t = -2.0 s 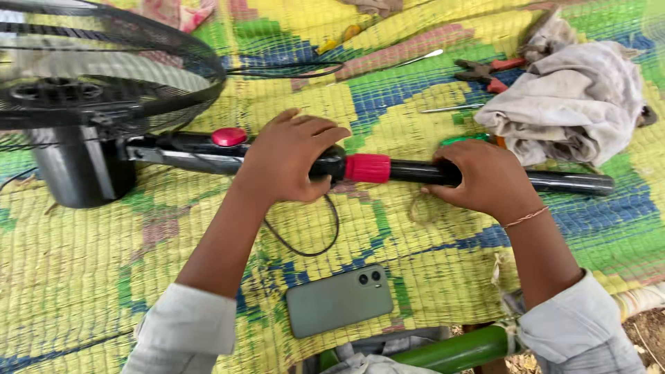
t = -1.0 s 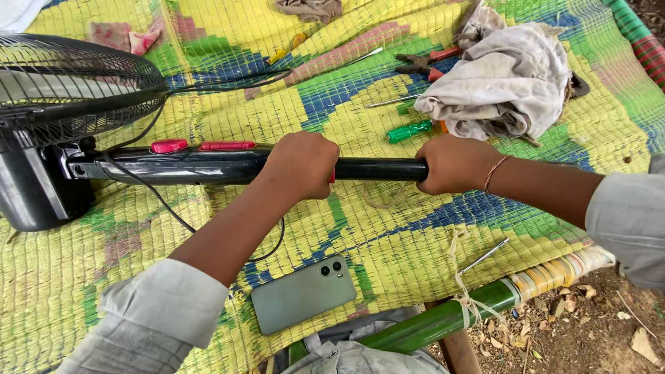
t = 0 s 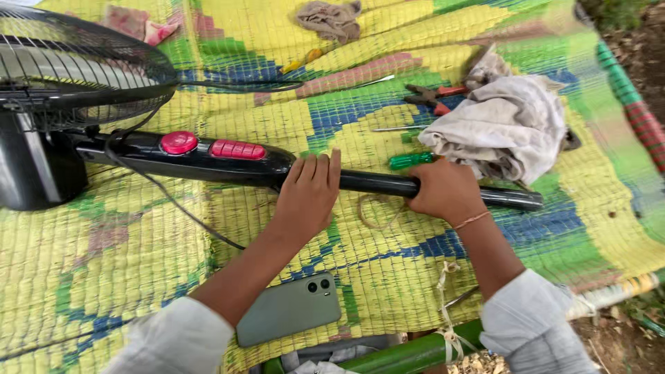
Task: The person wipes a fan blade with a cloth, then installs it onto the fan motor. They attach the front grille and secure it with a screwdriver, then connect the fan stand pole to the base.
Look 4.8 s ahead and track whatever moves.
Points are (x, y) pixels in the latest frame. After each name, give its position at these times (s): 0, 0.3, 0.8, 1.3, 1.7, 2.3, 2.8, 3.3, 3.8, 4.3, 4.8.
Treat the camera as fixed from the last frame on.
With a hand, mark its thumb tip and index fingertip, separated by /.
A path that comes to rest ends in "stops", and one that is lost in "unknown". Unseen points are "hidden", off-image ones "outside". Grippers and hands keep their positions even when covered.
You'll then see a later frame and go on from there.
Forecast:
black fan with grille and red controls: (75, 130) (80, 130) (86, 125) (84, 130) (80, 138) (92, 117) (104, 124) (70, 120) (81, 127) (83, 122) (75, 127)
black telescopic stand pole with red collar: (416, 187) (420, 184) (426, 179) (443, 176) (421, 192) (439, 168) (429, 168) (434, 153) (423, 160) (429, 167) (456, 154)
left hand: (325, 185)/(332, 157) (319, 185)/(319, 181) (322, 181)/(329, 159) (317, 203)/(324, 188) (322, 219)/(321, 211) (325, 173)/(325, 161) (317, 172)/(320, 163) (314, 168)/(315, 155) (317, 175)/(318, 161) (317, 175)/(321, 162) (330, 167)/(334, 150)
right hand: (411, 194)/(410, 178) (409, 192)/(413, 177) (417, 186)/(426, 174) (434, 175)/(432, 162) (405, 202)/(412, 166) (417, 179)/(407, 152) (424, 185)/(421, 156) (426, 160)/(431, 127) (417, 172)/(418, 149) (382, 183)/(384, 150) (418, 146)/(409, 145)

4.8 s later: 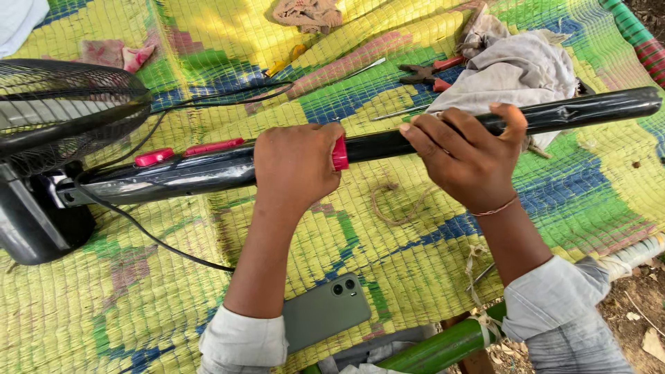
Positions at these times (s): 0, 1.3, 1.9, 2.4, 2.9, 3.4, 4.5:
black fan with grille and red controls: (62, 171) (61, 172) (71, 172) (49, 173) (38, 174) (49, 172) (48, 172)
black telescopic stand pole with red collar: (462, 130) (492, 122) (511, 124) (496, 132) (498, 126) stops
left hand: (331, 165)/(332, 147) (338, 164)/(325, 158) (294, 193)/(281, 143) (305, 171)/(273, 155) (302, 152)/(263, 157) stops
right hand: (421, 129)/(411, 129) (465, 122)/(460, 119) (512, 133)/(511, 126) (429, 161)/(437, 147) (299, 171)/(276, 192) (295, 166)/(276, 178) (291, 169)/(287, 182)

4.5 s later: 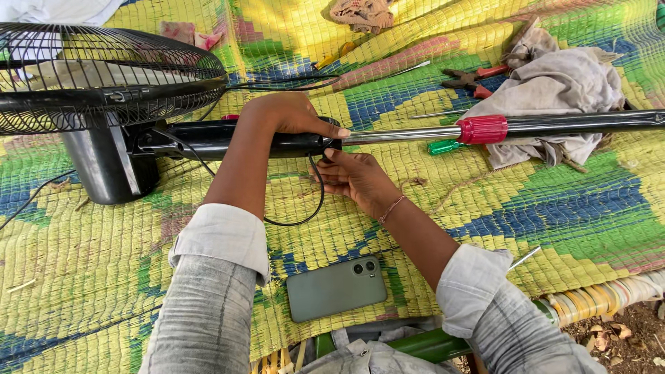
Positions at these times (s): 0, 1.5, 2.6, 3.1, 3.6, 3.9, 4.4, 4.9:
right hand: (330, 152)/(324, 166) (331, 158)/(336, 152) (329, 166)/(323, 163) (327, 158)/(327, 156) (331, 155)/(326, 153) (351, 136)/(344, 142) (352, 133)/(340, 143) (355, 127)/(339, 143)

